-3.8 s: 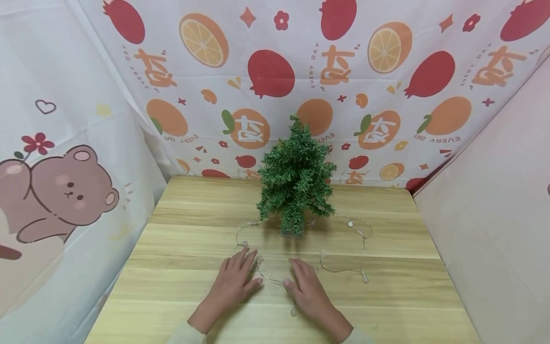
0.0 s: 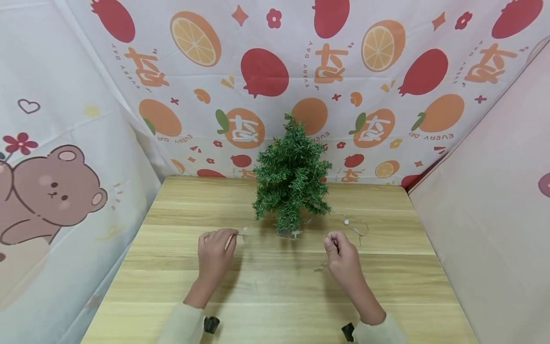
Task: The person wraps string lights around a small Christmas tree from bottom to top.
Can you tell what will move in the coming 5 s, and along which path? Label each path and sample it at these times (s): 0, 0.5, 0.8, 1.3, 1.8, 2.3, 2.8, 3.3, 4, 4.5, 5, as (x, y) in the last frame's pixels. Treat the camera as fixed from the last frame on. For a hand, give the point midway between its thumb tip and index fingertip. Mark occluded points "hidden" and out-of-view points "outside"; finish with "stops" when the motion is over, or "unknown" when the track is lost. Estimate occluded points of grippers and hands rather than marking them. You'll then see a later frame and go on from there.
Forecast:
string lights: (297, 237) (296, 230) (296, 227) (302, 219) (302, 213) (314, 209) (334, 209) (343, 206) (340, 207) (345, 207) (356, 213)
left hand: (220, 235) (217, 216) (217, 209) (222, 197) (225, 184) (235, 180) (248, 190) (258, 194) (284, 204) (320, 207) (340, 205)
right hand: (311, 244) (310, 239) (311, 238) (318, 230) (316, 226) (330, 222) (354, 219) (366, 212) (362, 210) (356, 211) (356, 212)

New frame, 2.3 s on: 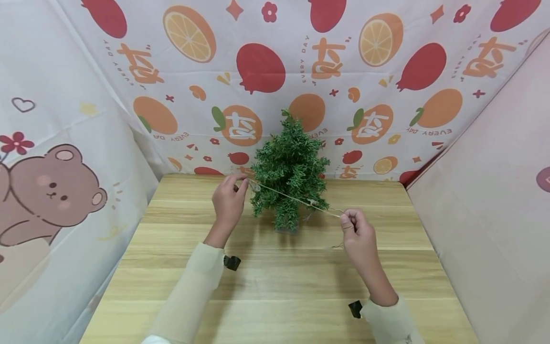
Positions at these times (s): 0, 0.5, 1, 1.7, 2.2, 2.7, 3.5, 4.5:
string lights: (312, 205) (332, 205) (341, 202) (338, 204) (343, 203) (354, 209) (356, 208) (366, 202)
left hand: (233, 177) (246, 187) (255, 192) (281, 201) (318, 204) (338, 202) (341, 204) (335, 199)
right hand: (328, 219) (352, 216) (365, 208) (360, 207) (354, 208) (354, 208) (349, 205) (387, 202)

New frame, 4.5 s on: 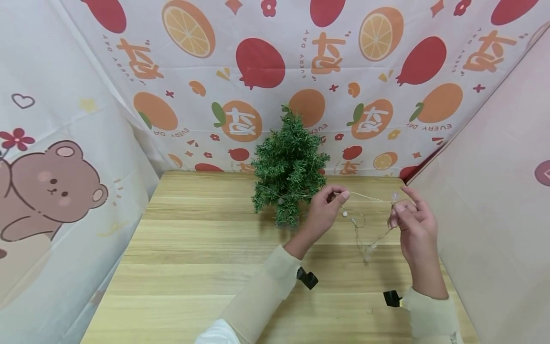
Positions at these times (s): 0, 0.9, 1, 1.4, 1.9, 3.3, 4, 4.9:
string lights: (365, 198) (382, 199) (383, 199) (385, 198) (383, 195) (368, 203) (370, 201) (369, 199)
left hand: (335, 194) (330, 188) (330, 188) (330, 188) (328, 186) (327, 187) (336, 184) (342, 169)
right hand: (387, 198) (434, 203) (439, 203) (455, 211) (466, 207) (446, 208) (436, 194) (426, 192)

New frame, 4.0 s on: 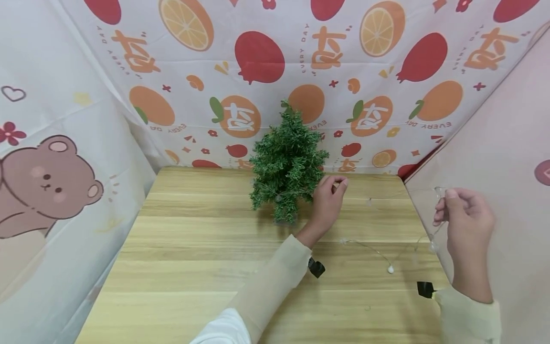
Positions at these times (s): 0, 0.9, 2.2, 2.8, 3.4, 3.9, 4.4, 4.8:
string lights: (370, 199) (369, 197) (378, 193) (380, 193) (379, 177) (373, 160) (373, 137) (367, 113)
left hand: (335, 181) (341, 166) (374, 167) (379, 169) (374, 157) (370, 133) (360, 107) (351, 88)
right hand: (436, 193) (426, 191) (384, 174) (383, 166) (371, 183) (367, 197) (362, 211) (365, 210)

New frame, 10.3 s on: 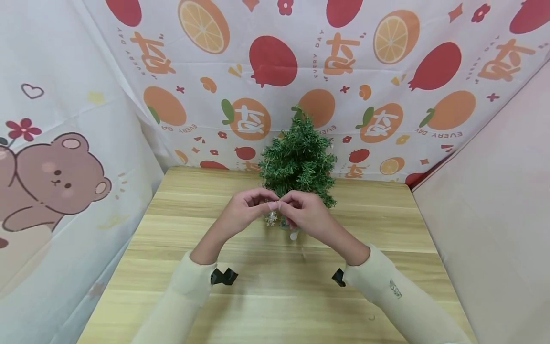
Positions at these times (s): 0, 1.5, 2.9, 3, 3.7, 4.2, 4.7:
string lights: (274, 212) (293, 202) (303, 185) (307, 182) (328, 177) (336, 173) (340, 170)
left hand: (262, 204) (251, 202) (258, 187) (264, 184) (306, 172) (315, 167) (325, 163)
right hand: (263, 209) (315, 214) (386, 199) (394, 195) (433, 184) (432, 178) (415, 164)

